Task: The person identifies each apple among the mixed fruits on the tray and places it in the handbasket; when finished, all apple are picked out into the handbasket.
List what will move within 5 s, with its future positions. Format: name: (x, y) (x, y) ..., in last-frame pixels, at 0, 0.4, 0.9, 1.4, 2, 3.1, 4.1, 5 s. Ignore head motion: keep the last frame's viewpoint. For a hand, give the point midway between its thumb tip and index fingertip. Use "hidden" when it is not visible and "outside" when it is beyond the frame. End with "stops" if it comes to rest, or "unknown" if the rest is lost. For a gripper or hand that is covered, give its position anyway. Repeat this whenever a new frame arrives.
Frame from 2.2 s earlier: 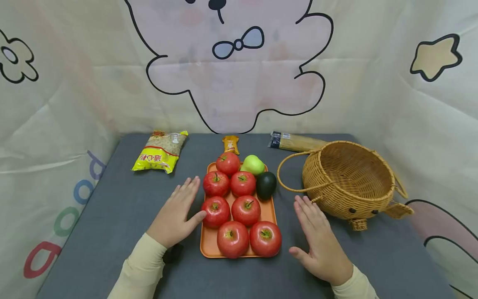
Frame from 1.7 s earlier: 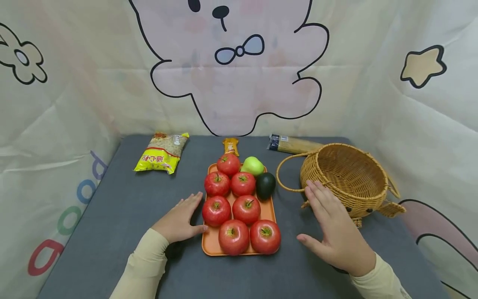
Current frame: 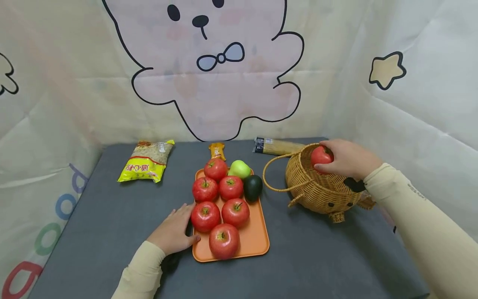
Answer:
red apple: (321, 157) (308, 164) (306, 167) (311, 169) stops
red apple: (224, 241) (224, 241) (224, 241) (224, 241) (224, 241) (221, 243) (312, 169) (328, 176)
right hand: (319, 157) (310, 167) (310, 169) (319, 159) (282, 193) (222, 250) (315, 171) (332, 176)

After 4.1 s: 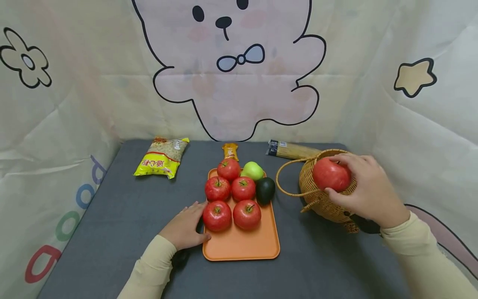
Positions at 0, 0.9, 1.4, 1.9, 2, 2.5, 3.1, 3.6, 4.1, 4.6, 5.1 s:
red apple: (331, 174) (345, 182) (346, 185) stops
red apple: (247, 214) (247, 214) (247, 214) (247, 214) (247, 214) (247, 214) (243, 215) (257, 217) (320, 179) (343, 179) (338, 186)
right hand: (333, 177) (349, 183) unknown

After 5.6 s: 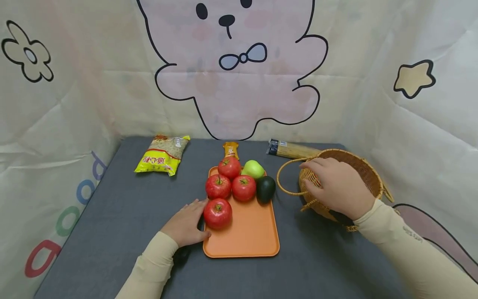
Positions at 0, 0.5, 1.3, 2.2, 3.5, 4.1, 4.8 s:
red apple: (217, 213) (216, 215) (215, 215) (220, 217) (229, 221) (309, 177) (343, 182)
right hand: (305, 176) (222, 216) (217, 220) (222, 219) (234, 215) (323, 170) (356, 175)

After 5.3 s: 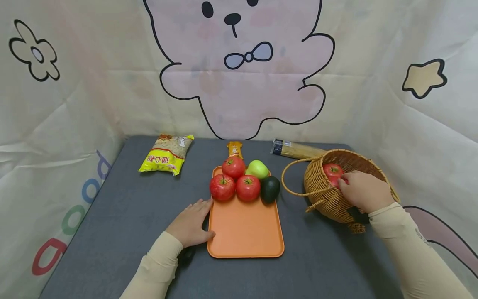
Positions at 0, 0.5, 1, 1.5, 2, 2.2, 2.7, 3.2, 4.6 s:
red apple: (248, 188) (248, 188) (243, 189) (241, 191) (250, 186) (274, 178) (354, 165) (350, 179) (343, 179)
right hand: (347, 185) (293, 171) (244, 190) (242, 190) (250, 183) (276, 174) (360, 158) (353, 172) (224, 189)

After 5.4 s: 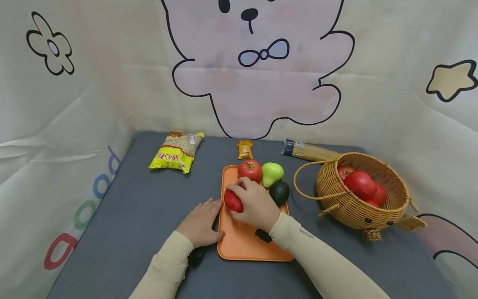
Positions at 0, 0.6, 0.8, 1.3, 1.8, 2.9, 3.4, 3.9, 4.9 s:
red apple: (234, 199) (364, 177) (390, 178) stops
red apple: (249, 171) (249, 171) (249, 171) (249, 171) (249, 171) (243, 172) (243, 174) (296, 157) hidden
right hand: (234, 201) (362, 176) (390, 171) (398, 174) (393, 168) (241, 172) (243, 173) (298, 157) unknown

